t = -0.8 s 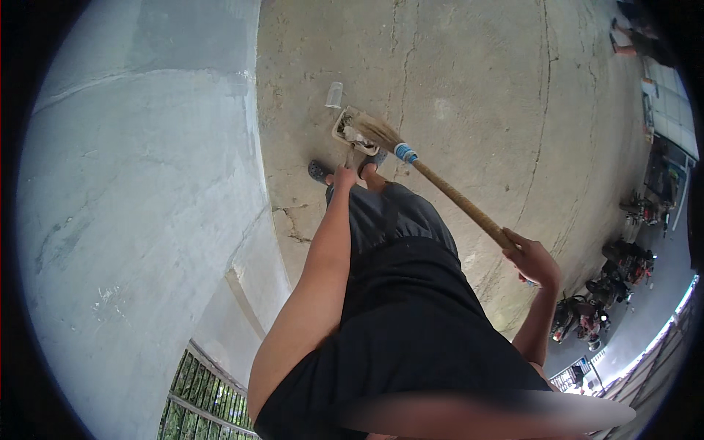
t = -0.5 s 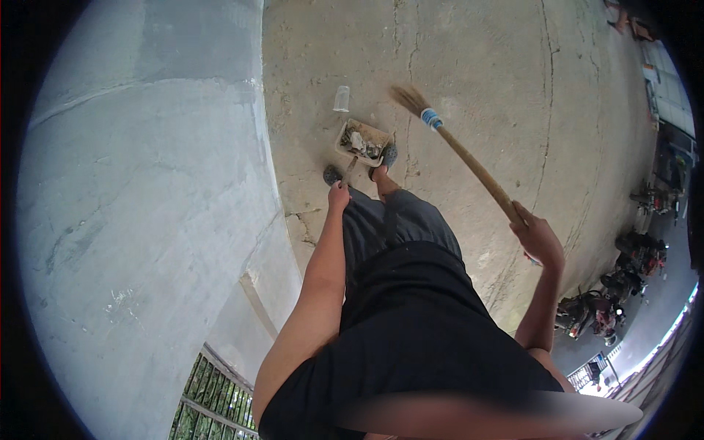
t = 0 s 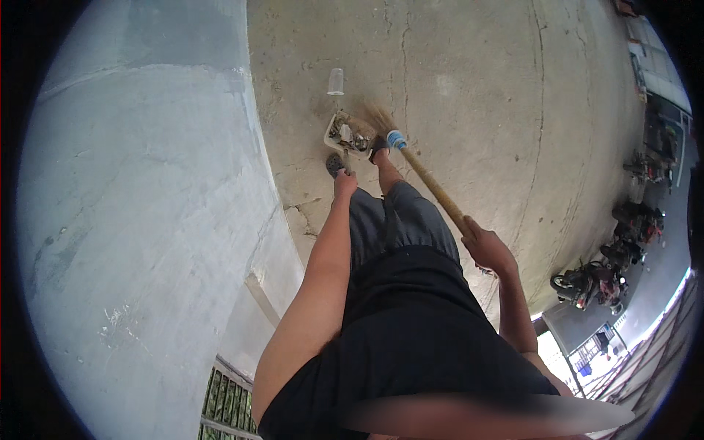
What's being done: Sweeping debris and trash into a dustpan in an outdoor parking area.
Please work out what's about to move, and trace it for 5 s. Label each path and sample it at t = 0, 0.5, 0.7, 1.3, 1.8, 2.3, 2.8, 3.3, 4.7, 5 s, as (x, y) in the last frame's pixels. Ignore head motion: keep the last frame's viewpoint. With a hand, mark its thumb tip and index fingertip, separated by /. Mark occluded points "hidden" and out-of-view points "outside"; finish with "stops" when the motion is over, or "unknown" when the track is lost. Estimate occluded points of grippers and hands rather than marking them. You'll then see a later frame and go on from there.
straw broom with wooden handle and blue band: (425, 176) (423, 208) (431, 197) (399, 225) (497, 192) (525, 173) (519, 171) (520, 163) (534, 193) (516, 188)
beige long-handled dustpan: (351, 135) (349, 141) (352, 146) (352, 148) (364, 128) (399, 112) (577, 124) (577, 124) (405, 111) (400, 111)
left hand: (352, 171)/(343, 169) (345, 176)/(343, 175) (345, 181)/(346, 180) (356, 179)/(352, 176) (349, 169)/(347, 169) (376, 142)/(367, 139) (568, 191)/(540, 207) (662, 353)/(632, 369) (401, 131)/(387, 125) (395, 141)/(379, 129)
right hand: (466, 240)/(469, 220) (461, 287)/(471, 264) (446, 263)/(457, 245) (434, 294)/(442, 275) (515, 265)/(522, 246) (536, 225)/(539, 214) (532, 222)/(535, 213) (534, 215)/(537, 198) (525, 232)/(528, 229) (513, 232)/(515, 227)

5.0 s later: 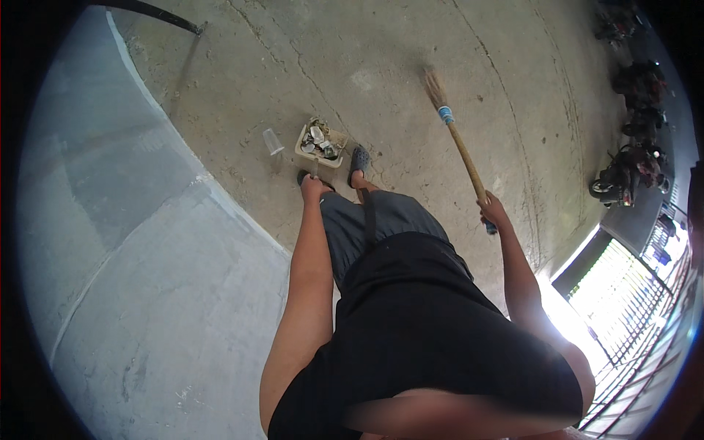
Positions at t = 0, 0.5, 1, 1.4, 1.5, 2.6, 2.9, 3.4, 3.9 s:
straw broom with wooden handle and blue band: (463, 152) (416, 186) (450, 130) (410, 166) (403, 182) (409, 157) (401, 174) (405, 190) (431, 174)
beige long-handled dustpan: (321, 144) (324, 144) (321, 146) (320, 146) (319, 149) (322, 153) (325, 155) (331, 156) (324, 153)
left hand: (324, 179)/(309, 175) (321, 172)/(317, 171) (319, 180)/(313, 177) (321, 181)/(316, 178) (322, 179)/(317, 176) (318, 189)/(311, 186) (328, 191)/(319, 188) (334, 184)/(327, 182) (311, 209)/(306, 203)
right hand: (479, 201)/(483, 191) (486, 228)/(482, 210) (490, 185)/(493, 163) (464, 208)/(463, 188) (468, 217)/(466, 197) (461, 203)/(459, 181) (455, 219)/(450, 196) (469, 233)/(462, 209) (520, 228)/(510, 195)

